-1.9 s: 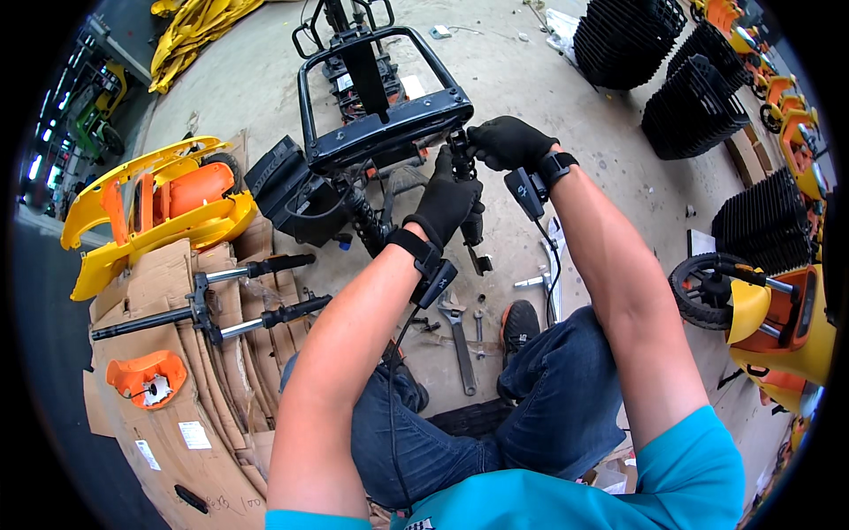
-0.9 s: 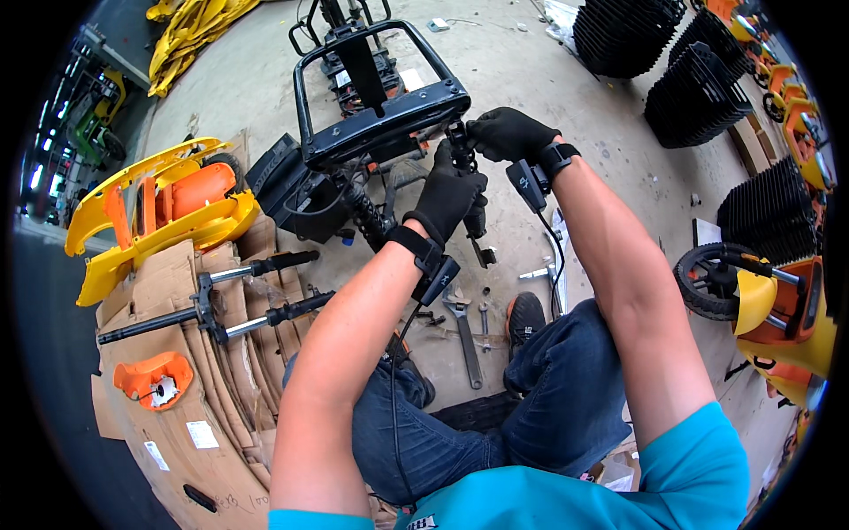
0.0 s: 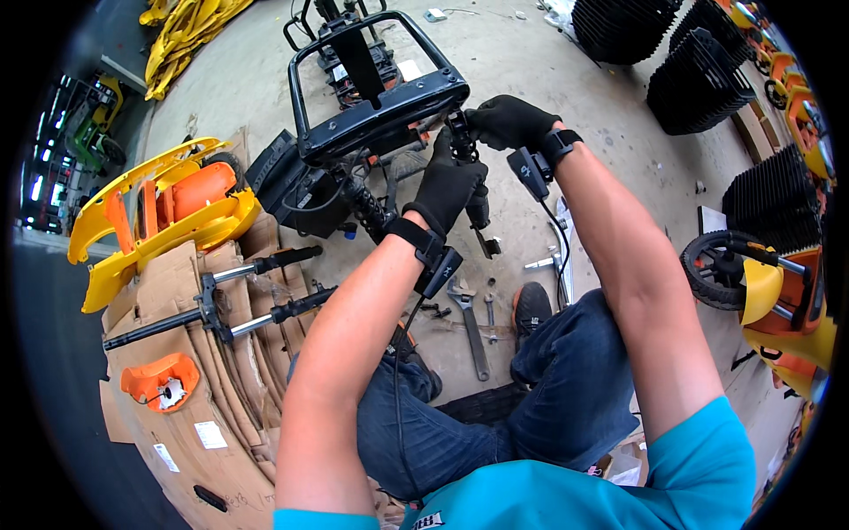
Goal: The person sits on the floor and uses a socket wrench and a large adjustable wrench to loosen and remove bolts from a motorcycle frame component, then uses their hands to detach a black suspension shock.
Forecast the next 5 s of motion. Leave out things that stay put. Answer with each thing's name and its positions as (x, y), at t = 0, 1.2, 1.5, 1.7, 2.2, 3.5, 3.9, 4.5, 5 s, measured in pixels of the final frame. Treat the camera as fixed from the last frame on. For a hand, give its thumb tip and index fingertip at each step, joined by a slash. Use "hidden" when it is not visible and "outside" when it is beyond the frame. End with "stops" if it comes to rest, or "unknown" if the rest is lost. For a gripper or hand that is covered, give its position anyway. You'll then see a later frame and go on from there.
left hand: (484, 169)/(444, 129) (486, 168)/(449, 129) (482, 171)/(445, 131) (466, 166)/(456, 150) (450, 151)/(456, 149) (477, 146)/(465, 145) (474, 147)/(464, 143) stops
right hand: (466, 116)/(483, 137) (465, 104)/(476, 131) (473, 125)/(475, 130) (475, 126)/(473, 122) (473, 124)/(477, 124) (473, 120)/(472, 125) (469, 118)/(470, 122) stops

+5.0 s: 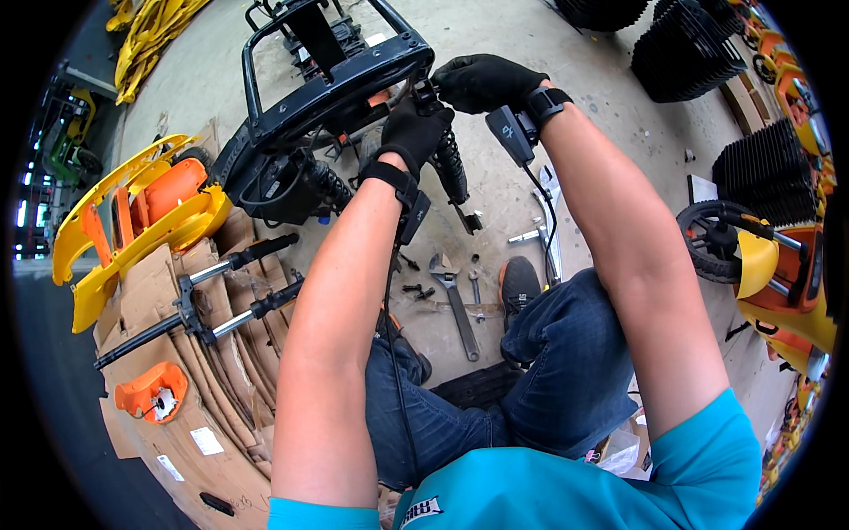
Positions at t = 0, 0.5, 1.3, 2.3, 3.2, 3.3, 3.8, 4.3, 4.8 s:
right hand: (446, 94)/(436, 87) (431, 75)/(453, 106) (433, 89)/(444, 104) (432, 78)/(452, 105) (441, 84)/(435, 84) (438, 84)/(440, 91) (444, 85)/(444, 95) (441, 78)/(442, 88) (439, 81)/(436, 89)

